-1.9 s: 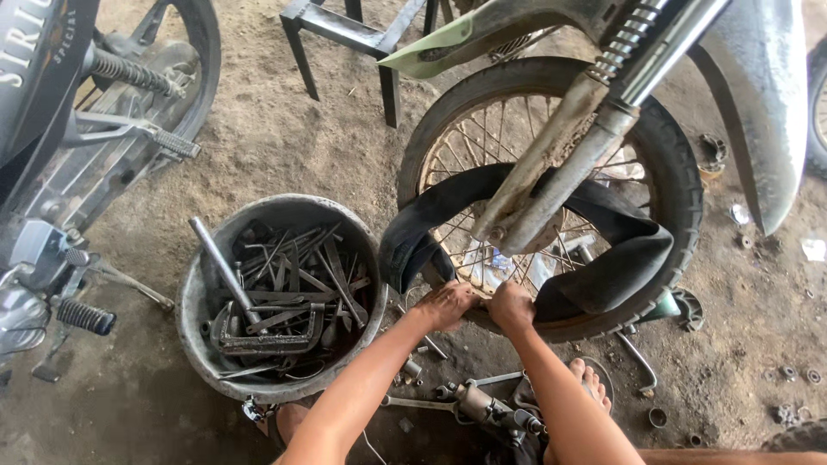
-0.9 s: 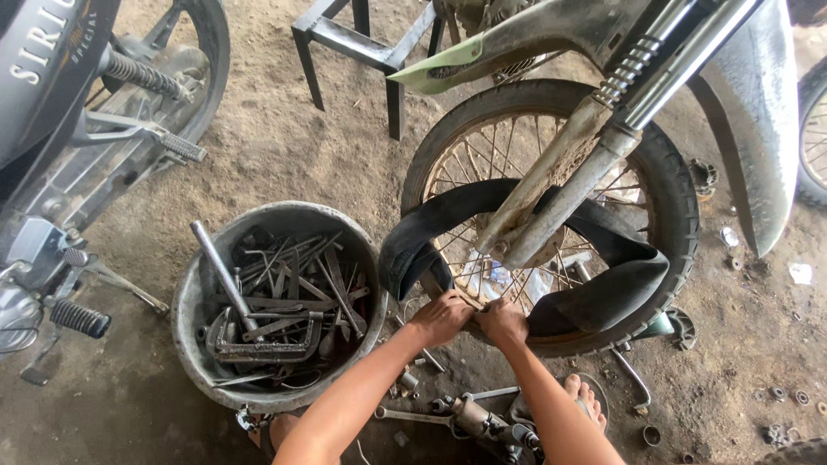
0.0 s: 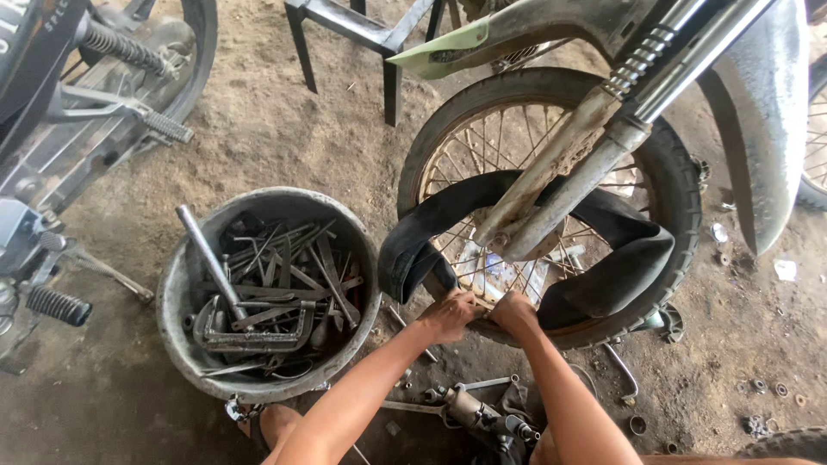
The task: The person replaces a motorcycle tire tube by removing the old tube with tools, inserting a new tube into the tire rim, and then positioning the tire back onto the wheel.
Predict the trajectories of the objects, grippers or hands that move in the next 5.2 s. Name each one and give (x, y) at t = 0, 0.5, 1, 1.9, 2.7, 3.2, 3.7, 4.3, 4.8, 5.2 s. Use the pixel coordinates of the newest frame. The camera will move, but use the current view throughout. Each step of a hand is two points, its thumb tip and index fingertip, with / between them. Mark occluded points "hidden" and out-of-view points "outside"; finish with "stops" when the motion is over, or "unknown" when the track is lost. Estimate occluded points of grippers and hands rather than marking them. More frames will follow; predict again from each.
left hand: (464, 324)/(480, 319) (462, 320)/(472, 317) (465, 320)/(474, 315) (463, 322)/(474, 317) (462, 326)/(477, 311) (465, 320)/(470, 315) (472, 317)/(472, 312) (459, 314)/(462, 315) stops
right hand: (492, 315)/(504, 315) (514, 309)/(517, 315) (521, 324)/(523, 331) (489, 318)/(498, 316) (486, 317)/(511, 307) (490, 312)/(507, 303) (501, 301)/(504, 305) (477, 309)/(486, 305) (473, 302)/(479, 293) (475, 300)/(481, 294)

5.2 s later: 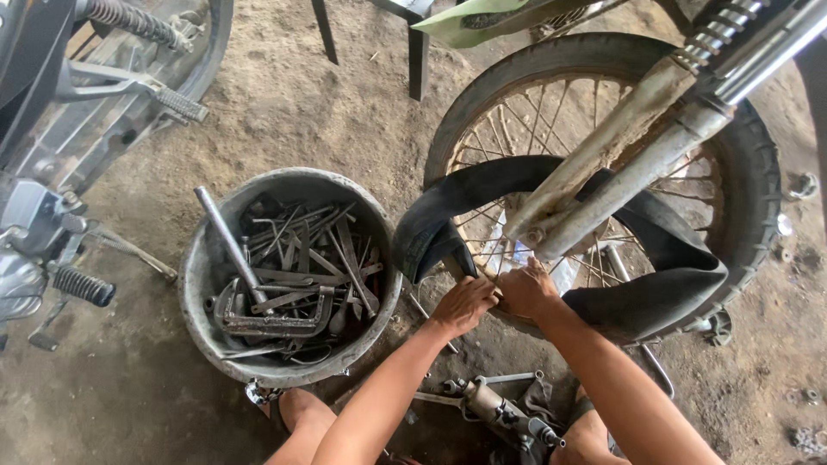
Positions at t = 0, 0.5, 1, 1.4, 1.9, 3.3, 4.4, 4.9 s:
left hand: (485, 305)/(487, 306) (489, 302)/(486, 306) (481, 304)/(486, 307) (478, 299)/(486, 302) (479, 296)/(488, 301) (480, 300)/(484, 300) (447, 298)/(462, 297) (445, 284)/(481, 274)

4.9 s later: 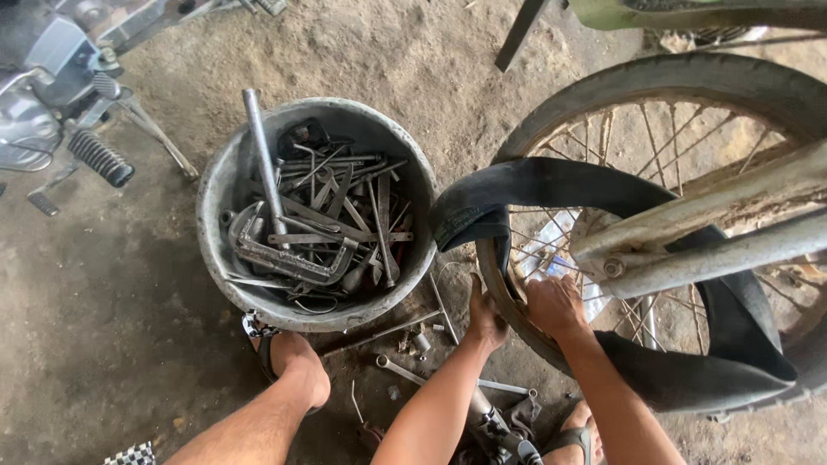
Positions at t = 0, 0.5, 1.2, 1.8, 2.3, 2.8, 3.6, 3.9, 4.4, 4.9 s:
black rubber inner tube: (579, 185) (587, 187) (586, 187) (583, 187) (576, 183) (576, 177) (577, 178) (577, 180) (576, 170) (576, 166)
left hand: (473, 277)/(512, 278) (477, 266)/(509, 274) (492, 253)/(518, 266) (493, 258)/(515, 272) (493, 260)/(514, 272) (485, 277)/(492, 263) (491, 280)/(496, 278) (493, 282)/(494, 281) (493, 261)/(491, 262) (497, 261)/(489, 263)
right hand: (524, 301)/(537, 300) (523, 310)/(537, 305) (525, 305)/(536, 300) (525, 306)/(539, 301) (526, 303)/(539, 299) (525, 290)/(536, 295) (514, 292)/(528, 285) (515, 297)/(531, 287) (503, 274)/(517, 271) (508, 265)/(518, 270)

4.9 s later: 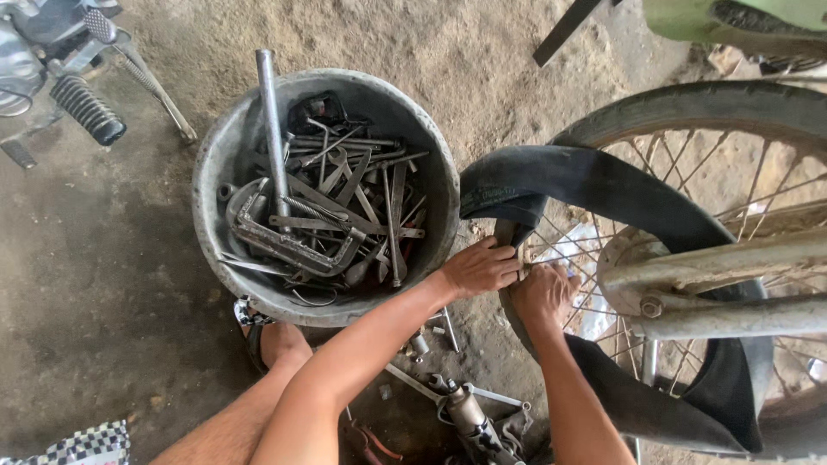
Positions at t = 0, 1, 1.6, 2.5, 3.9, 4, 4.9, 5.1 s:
black rubber inner tube: (612, 183) (613, 192) (615, 190) (606, 183) (616, 216) (616, 215) (617, 215) (604, 213)
left hand: (514, 274)/(505, 276) (512, 283)/(509, 284) (514, 286)/(508, 288) (494, 234)/(503, 265) (559, 306)/(547, 313) (542, 309)/(531, 316) (557, 306)/(549, 312) (527, 321)/(529, 312)
right hand: (522, 277)/(531, 284) (521, 301)/(533, 290) (530, 297)/(542, 297) (527, 295)/(539, 290) (532, 326)/(551, 321) (537, 324)/(551, 319) (539, 360)/(545, 359) (531, 362)/(540, 354)

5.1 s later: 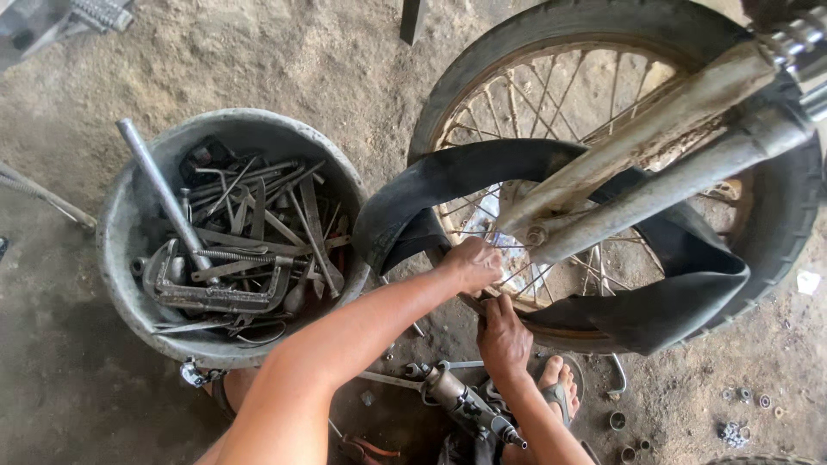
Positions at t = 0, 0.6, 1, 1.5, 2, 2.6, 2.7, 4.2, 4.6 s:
left hand: (477, 283)/(475, 274) (481, 271)/(476, 274) (480, 269)/(477, 275) (478, 269)/(474, 275) (481, 273)/(479, 276) (478, 281)/(485, 279) (478, 279)/(487, 277) (449, 318)/(452, 311) (387, 354)/(381, 354)
right hand: (481, 320)/(486, 309) (479, 315)/(483, 311) (479, 316)/(485, 314) (476, 312)/(481, 311) (480, 312)/(484, 311) (482, 317)/(485, 314) (480, 319)/(485, 313) (463, 344)/(461, 338) (537, 392)/(540, 397)

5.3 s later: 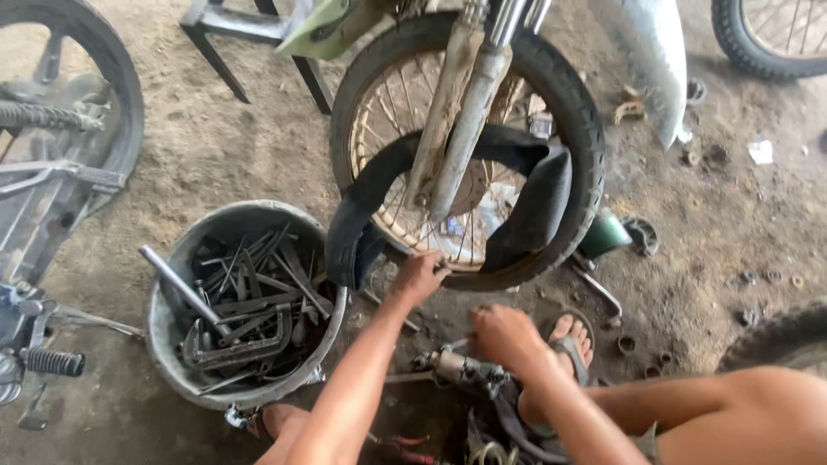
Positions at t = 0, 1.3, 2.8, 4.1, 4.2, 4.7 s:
left hand: (448, 273)/(443, 270) (448, 260)/(444, 258) (454, 254)/(456, 238) (427, 256)/(456, 251) (450, 258)/(458, 250) (434, 259)/(459, 246)
right hand: (472, 335)/(483, 329) (470, 350)/(480, 344) (480, 314)/(485, 302) stops

